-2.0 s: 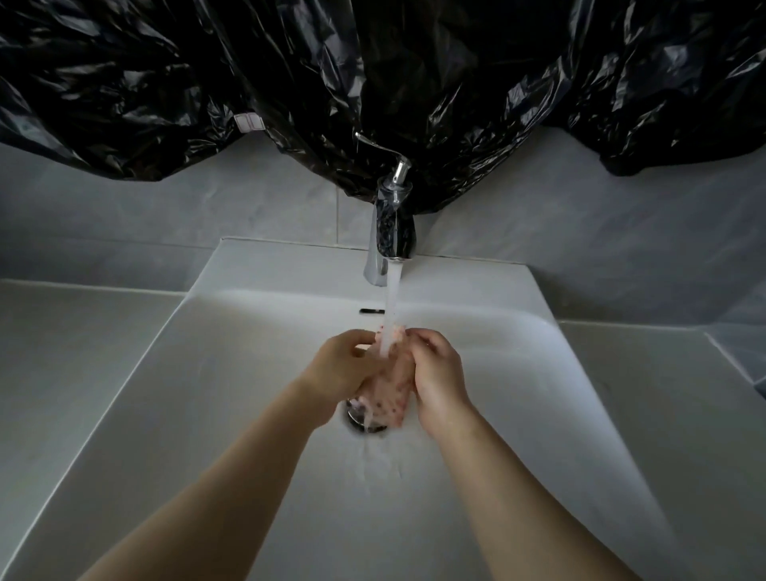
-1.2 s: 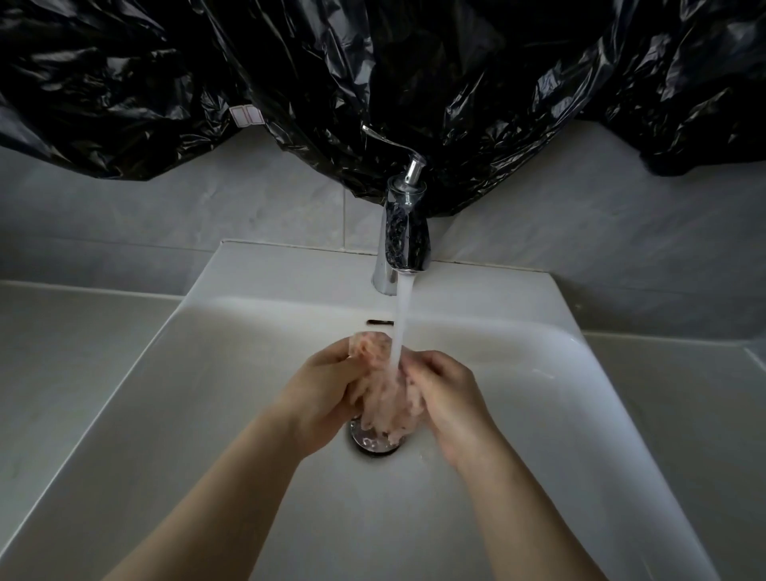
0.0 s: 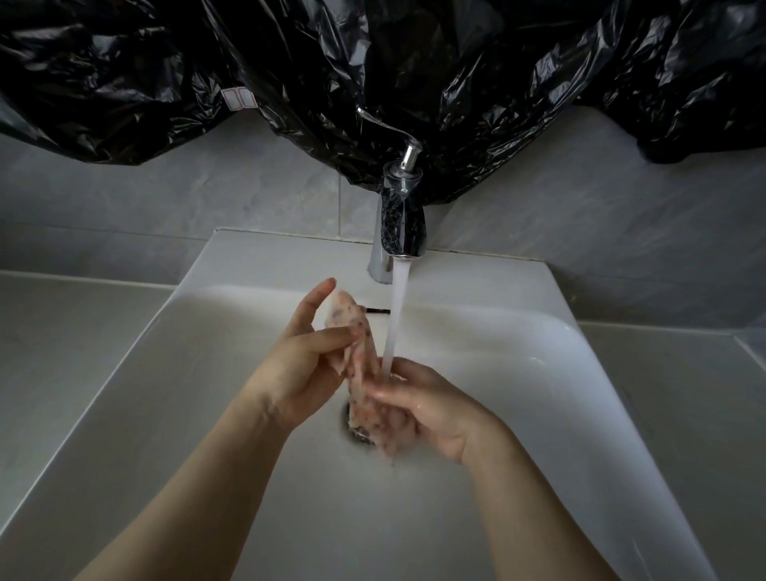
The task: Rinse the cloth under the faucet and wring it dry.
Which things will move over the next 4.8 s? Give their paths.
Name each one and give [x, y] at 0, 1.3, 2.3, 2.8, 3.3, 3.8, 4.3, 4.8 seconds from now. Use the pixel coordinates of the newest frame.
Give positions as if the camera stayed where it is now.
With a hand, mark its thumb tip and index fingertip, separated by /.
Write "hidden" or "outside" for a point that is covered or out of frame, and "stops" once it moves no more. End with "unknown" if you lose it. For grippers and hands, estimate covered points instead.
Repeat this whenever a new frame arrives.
pink dotted cloth: [367, 381] [353, 355] [387, 357] [373, 368] [375, 369] [387, 379] [359, 361] [407, 368]
left hand: [362, 335]/[348, 285] [384, 333]/[376, 344] [384, 342]/[390, 368] [407, 357]/[396, 388] [367, 354]/[364, 343] [382, 344]/[376, 344] [371, 331]/[403, 349] [394, 336]/[395, 360]
right hand: [351, 384]/[353, 385] [328, 364]/[340, 356] [368, 334]/[362, 364] [374, 332]/[379, 376] [391, 352]/[399, 343] [419, 323]/[405, 335] [356, 339]/[356, 348] [428, 310]/[387, 345]

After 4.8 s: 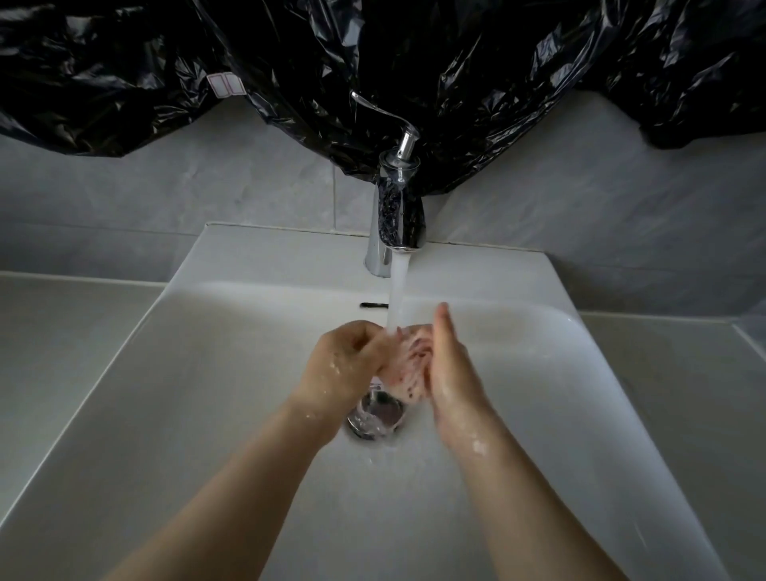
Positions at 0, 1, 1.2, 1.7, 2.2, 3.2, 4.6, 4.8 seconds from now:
pink dotted cloth: [407, 363] [384, 359] [385, 366] [380, 413] [372, 360] [367, 338] [399, 370] [410, 387]
left hand: [394, 331]/[395, 355] [353, 322]/[370, 330] [349, 304]/[377, 322] [366, 361]/[368, 354] [371, 344]/[384, 354] [340, 328]/[345, 328] [438, 411]/[422, 380] [424, 358]/[444, 381]
right hand: [427, 304]/[386, 340] [404, 319]/[407, 338] [449, 301]/[447, 318] [387, 326]/[398, 349] [358, 342]/[361, 340] [385, 326]/[384, 327] [413, 328]/[425, 298] [450, 329]/[446, 307]

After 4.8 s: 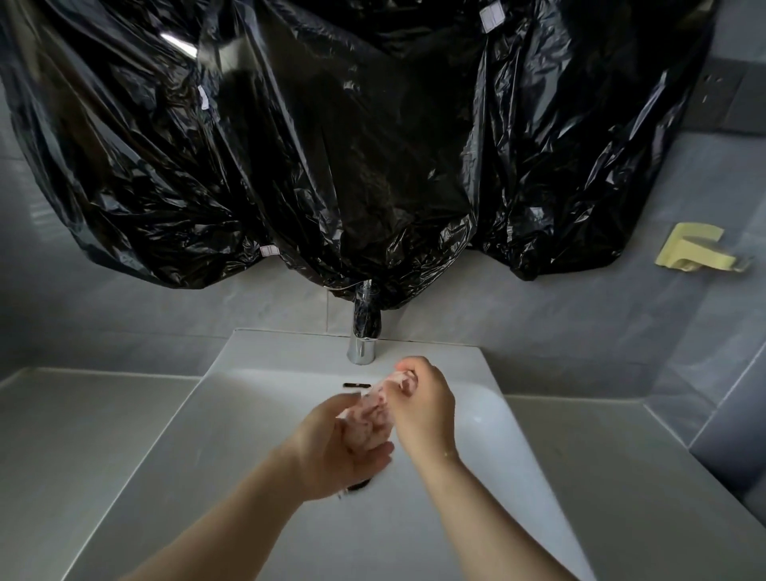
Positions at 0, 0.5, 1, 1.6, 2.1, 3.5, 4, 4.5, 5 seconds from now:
pink dotted cloth: [370, 419] [342, 401] [364, 376] [362, 389] [373, 388] [369, 377] [362, 379] hidden hidden
left hand: [377, 399]/[392, 419] [365, 423]/[362, 409] [373, 417]/[372, 401] [366, 428]/[366, 416] [356, 395]/[354, 376] [358, 357]/[361, 352] [361, 408]/[366, 394] [349, 391]/[352, 396] [329, 408]/[339, 405]
right hand: [392, 383]/[389, 370] [376, 415]/[352, 359] [380, 395]/[362, 341] [383, 430]/[375, 401] [366, 414]/[371, 415] [370, 370]/[372, 378] [387, 397]/[359, 341] [387, 400]/[376, 396] [371, 429]/[372, 425]

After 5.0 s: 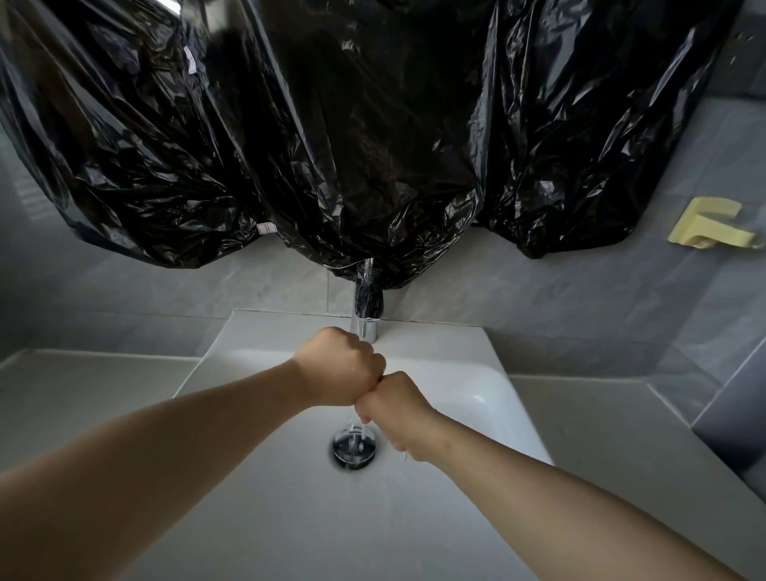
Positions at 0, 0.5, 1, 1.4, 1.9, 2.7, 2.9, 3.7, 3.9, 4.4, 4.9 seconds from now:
pink dotted cloth: hidden hidden [382, 384] [401, 415] [380, 419] [367, 446] [369, 427] [360, 406] [356, 407] [385, 413] [428, 359]
left hand: [330, 390]/[341, 386] [361, 381]/[358, 375] [357, 376]/[363, 383] [387, 410]/[390, 382] [347, 381]/[361, 383] [352, 359]/[370, 369] [341, 371]/[365, 419] [298, 372]/[300, 336] [295, 359]/[294, 360] [382, 367]/[382, 371] [395, 328]/[398, 325]
right hand: [373, 410]/[375, 407] [364, 411]/[376, 407] [404, 366]/[401, 362] [388, 369]/[389, 347] [409, 404]/[401, 390] [356, 405]/[354, 397] [386, 364]/[378, 350] [423, 386]/[420, 361] [424, 384]/[429, 386] [428, 337]/[402, 360] [441, 342]/[451, 332]

